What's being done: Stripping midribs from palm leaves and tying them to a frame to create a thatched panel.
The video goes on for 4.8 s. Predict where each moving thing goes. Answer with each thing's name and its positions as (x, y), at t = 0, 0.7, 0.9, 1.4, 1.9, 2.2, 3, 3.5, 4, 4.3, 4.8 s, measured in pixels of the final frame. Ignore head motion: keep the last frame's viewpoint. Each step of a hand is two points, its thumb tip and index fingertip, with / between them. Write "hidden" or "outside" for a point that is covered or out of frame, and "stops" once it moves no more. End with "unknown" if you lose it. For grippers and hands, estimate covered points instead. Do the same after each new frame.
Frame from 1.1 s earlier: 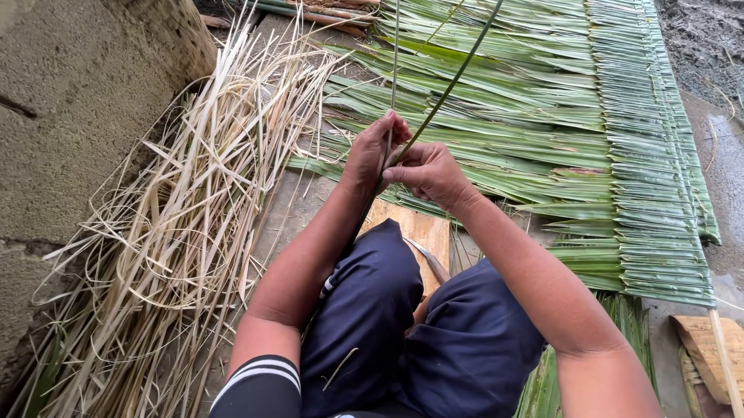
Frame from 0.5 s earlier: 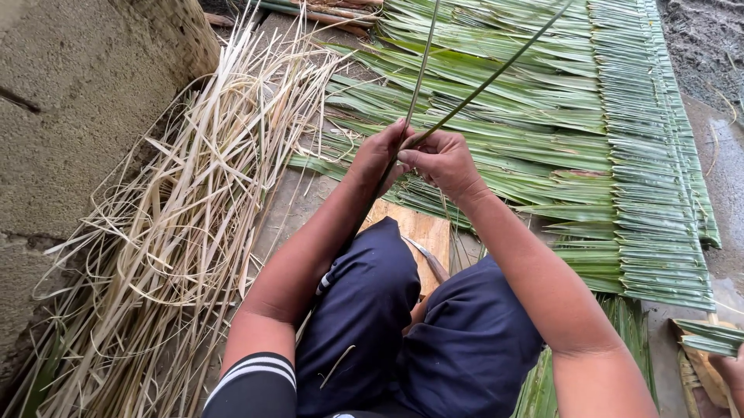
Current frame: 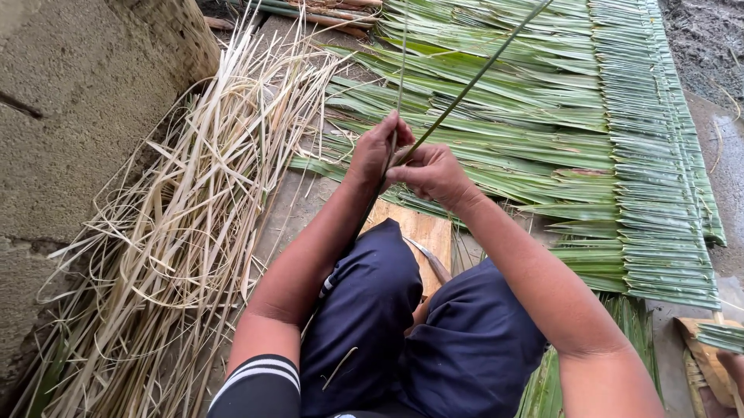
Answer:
thin pale palm strip: (395, 125) (395, 120) (384, 126) (403, 137) (406, 132) (397, 134) (393, 125) (382, 128) (375, 125) (380, 130) (364, 131)
left hand: (395, 113)/(405, 126) (388, 123)/(396, 144) (384, 110)/(392, 133) (390, 143)/(395, 160) (392, 146)/(399, 157) (383, 151)/(390, 155) (395, 118)/(408, 162) (379, 111)/(388, 149) (369, 95)/(386, 131) (374, 107)/(384, 140) (354, 98)/(368, 129)
right hand: (389, 174)/(393, 164) (385, 172)/(389, 162) (379, 185)/(383, 173) (388, 160)/(392, 150) (392, 158)/(397, 149) (383, 161)/(388, 152) (385, 168)/(387, 160) (379, 183)/(378, 170) (363, 195)/(363, 184) (379, 165)/(382, 155) (372, 187)/(370, 176)

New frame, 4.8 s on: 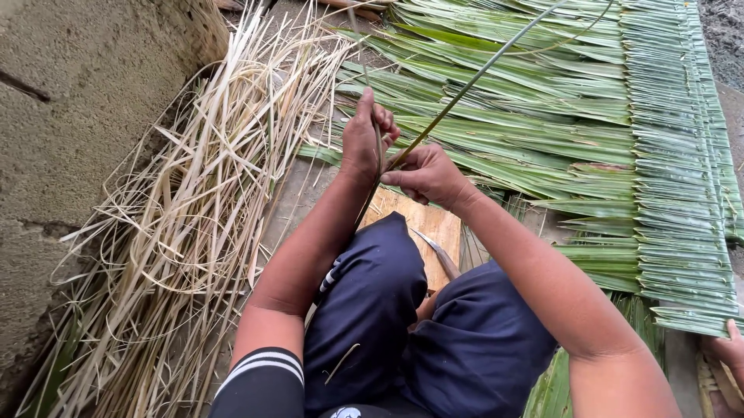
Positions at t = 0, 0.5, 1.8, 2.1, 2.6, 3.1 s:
long green palm midrib strip: (451, 106) (472, 107) (495, 138) (488, 140) (484, 131) (495, 162)
thin pale palm strip: (375, 121) (398, 116) (353, 142) (356, 148) (366, 143) hidden
left hand: (366, 86)/(380, 119) (394, 118)/(404, 144) (345, 134)/(365, 147) (347, 169)/(365, 187) (357, 161)/(376, 178) (321, 159)/(332, 170)
right hand: (382, 180)/(381, 169) (384, 163)/(385, 152) (413, 181)/(409, 183) (408, 180)/(405, 184) (411, 171)/(411, 180) (512, 129)/(495, 146)

